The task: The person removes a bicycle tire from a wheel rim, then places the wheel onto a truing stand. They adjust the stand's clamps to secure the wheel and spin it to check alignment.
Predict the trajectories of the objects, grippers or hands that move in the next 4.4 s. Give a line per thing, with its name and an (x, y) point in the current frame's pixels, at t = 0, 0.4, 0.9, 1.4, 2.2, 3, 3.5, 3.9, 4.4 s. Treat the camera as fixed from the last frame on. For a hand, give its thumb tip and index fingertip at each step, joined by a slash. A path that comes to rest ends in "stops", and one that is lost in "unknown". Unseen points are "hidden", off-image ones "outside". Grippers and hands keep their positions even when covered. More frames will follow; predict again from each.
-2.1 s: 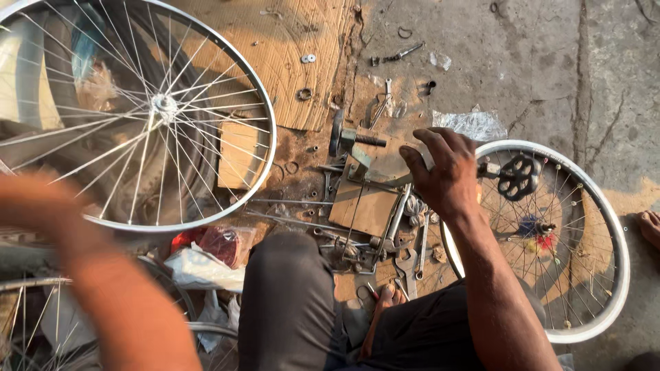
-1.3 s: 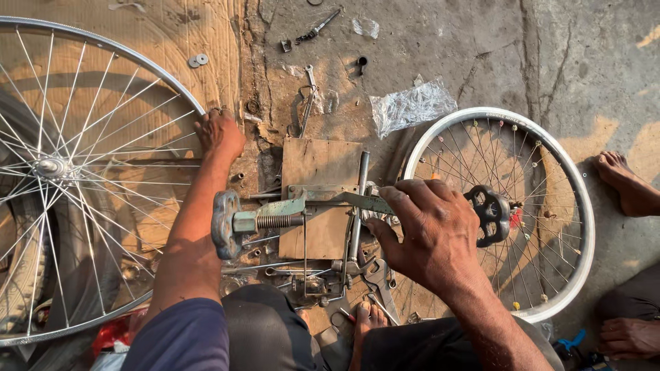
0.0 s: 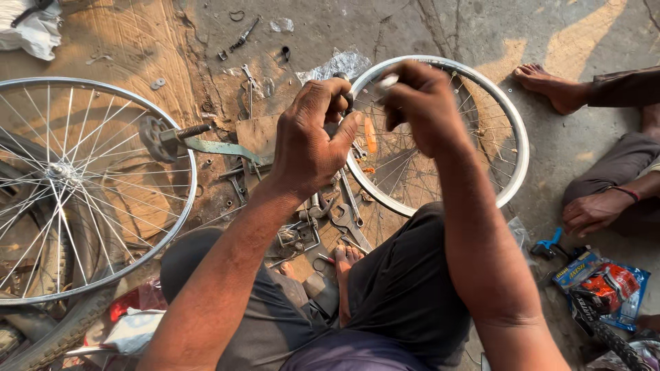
small wheel with orange reflector and colourful hub: (438, 134) (438, 134) (438, 134) (432, 133) (576, 39) (265, 106) (263, 109) (242, 116) (245, 117)
small round metal spoke wrench: (388, 82) (464, 124) (454, 148) (448, 139) hidden hidden hidden hidden hidden
left hand: (353, 120)/(346, 98) (325, 136)/(319, 129) (317, 151)/(308, 142) (300, 157)/(289, 148) (227, 145)/(225, 133) (237, 132)/(239, 127) (247, 133)/(257, 128) (265, 158)/(268, 153) (272, 173)/(277, 167)
right hand: (382, 85)/(377, 83) (463, 118)/(458, 120) (430, 143)/(452, 149) (411, 145)/(450, 143) (613, 9)/outside (287, 117)/(279, 122) (287, 122)/(288, 138) (264, 132)/(266, 142) (268, 132)/(275, 152)

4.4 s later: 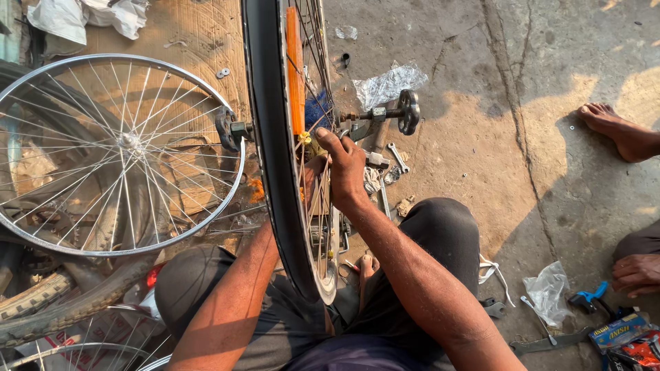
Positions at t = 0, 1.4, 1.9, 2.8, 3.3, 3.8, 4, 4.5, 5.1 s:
small round metal spoke wrench: hidden (434, 93) (431, 90) (426, 84) (434, 80) (441, 76) (429, 72) (401, 63) (406, 98)
left hand: (319, 174)/(324, 169) (332, 163)/(340, 162) (340, 162)/(345, 160) (316, 143)/(312, 132) (318, 136)/(320, 136) (327, 158)/(313, 148) (266, 117)/(258, 108) (251, 89)/(243, 96) (245, 97)/(237, 92)
right hand: (326, 135)/(327, 155) (409, 118)/(410, 91) (411, 107)/(426, 92) (406, 111)/(411, 88) (415, 84)/(410, 111) (430, 77)/(429, 82) (507, 63)/(486, 74) (384, 72)/(386, 84) (392, 78)/(391, 86)

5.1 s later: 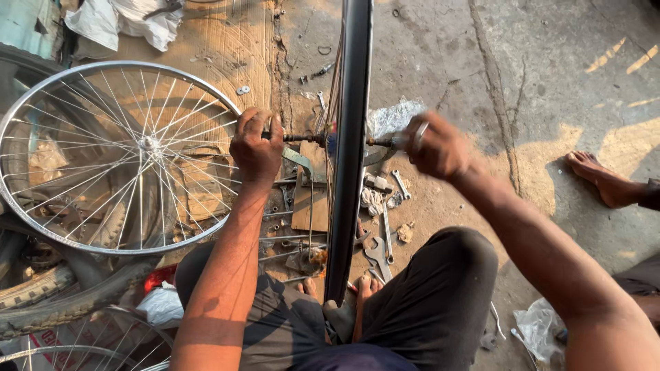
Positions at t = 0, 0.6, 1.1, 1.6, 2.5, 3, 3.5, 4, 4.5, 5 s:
small round metal spoke wrench: (420, 134) (409, 110) (410, 97) (424, 121) (429, 122) (419, 119) (411, 116) (403, 113) (404, 109) (371, 133)
left hand: (274, 118)/(268, 113) (273, 118)/(266, 112) (272, 119)/(264, 112) (272, 117)/(265, 112) (279, 119)/(268, 125) (281, 125)/(274, 121) (275, 115)/(270, 119) (277, 117)/(268, 118) (277, 119)/(268, 119) (312, 134)/(316, 121)
right hand: (409, 115)/(406, 121) (404, 121)/(407, 129) (402, 117)/(406, 124) (399, 123)/(412, 131) (408, 126)/(419, 129) (404, 119)/(408, 128) (393, 119)/(397, 129) (396, 122)/(402, 130) (399, 121)/(401, 128) (359, 137)/(358, 129)

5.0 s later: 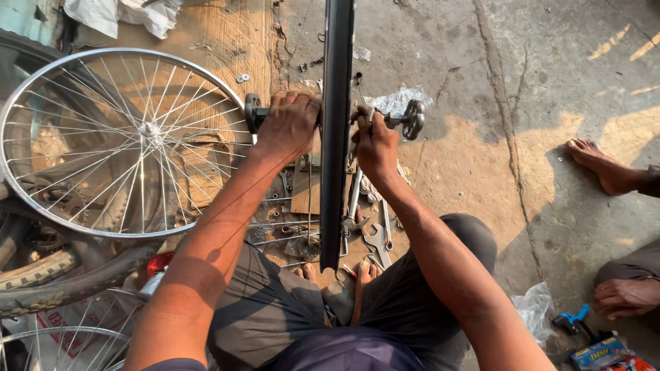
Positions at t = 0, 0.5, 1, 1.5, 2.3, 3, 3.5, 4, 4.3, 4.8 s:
small wheel with orange reflector and colourful hub: (336, 118) (333, 118) (331, 121) (331, 118) (328, 119) (317, 122) (309, 125) (308, 125) stops
left hand: (311, 117)/(314, 105) (305, 121)/(305, 120) (306, 39)/(311, 46) (295, 217)/(297, 217) (317, 200)/(312, 199) (322, 167)/(318, 167) (319, 147)/(314, 147) (308, 172)/(303, 172) (310, 170)/(305, 170) (337, 170)/(333, 169)
right hand: (357, 120)/(356, 112) (359, 115)/(361, 120) (359, 111)/(355, 111) (361, 110)/(356, 114) (360, 111)/(358, 111) (357, 119)/(356, 119) (355, 119)/(355, 118) (356, 119)/(356, 118) (360, 125)/(359, 117) (346, 131)/(343, 108)

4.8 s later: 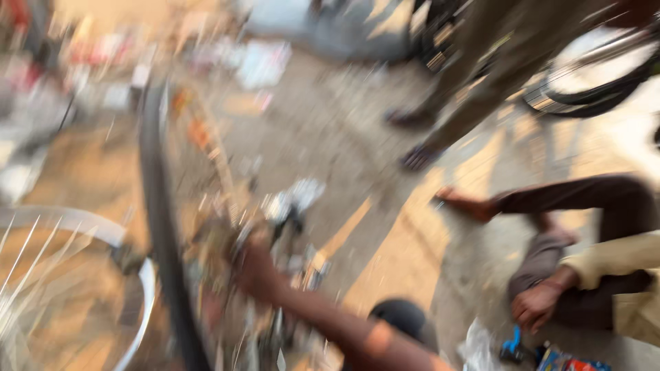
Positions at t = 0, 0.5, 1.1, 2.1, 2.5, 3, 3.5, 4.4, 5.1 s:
small wheel with orange reflector and colourful hub: (201, 247) (215, 216) (217, 238) stops
left hand: (252, 281)/(247, 281) (274, 218)/(269, 218) (235, 254)/(230, 253) (231, 278)/(225, 277) (234, 249)/(227, 247) (229, 288)/(223, 287) (226, 276)/(218, 274) (221, 285)/(213, 284) (227, 286)/(220, 284)
right hand: (225, 249)/(217, 229) (271, 304)/(263, 298) (284, 319)/(291, 320) (276, 326)/(274, 325) (276, 336)/(277, 333) (278, 345)/(273, 340) (292, 356)/(276, 359) outside/(273, 369) outside/(269, 359)

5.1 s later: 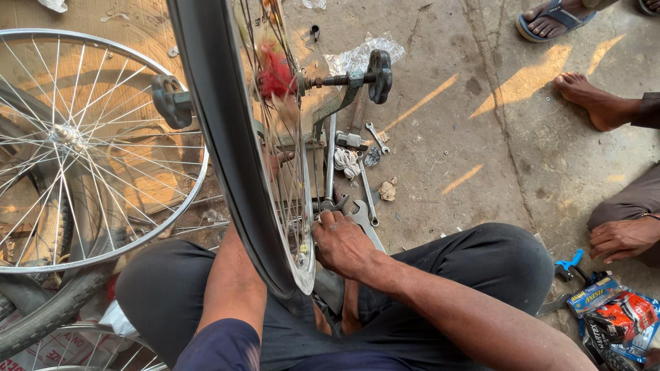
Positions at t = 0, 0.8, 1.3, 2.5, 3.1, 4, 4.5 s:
small wheel with orange reflector and colourful hub: (266, 89) (260, 88) (260, 86) (256, 99) (255, 99) (254, 99) (255, 107)
small round metal spoke wrench: hidden hidden (326, 185) (293, 217) (295, 220) (295, 217) (304, 213)
left hand: (280, 145)/(272, 142) (272, 151)/(267, 146) (294, 223)/(289, 210) (294, 230)/(283, 213) (284, 216)/(289, 216) (283, 222)/(288, 214) (299, 247)/(297, 219)
right hand: (319, 246)/(318, 225) (333, 184)/(338, 188) (327, 186)/(327, 169) (297, 219)/(290, 214) (296, 222)/(301, 215) (301, 214)/(297, 209) (306, 209)/(302, 201)

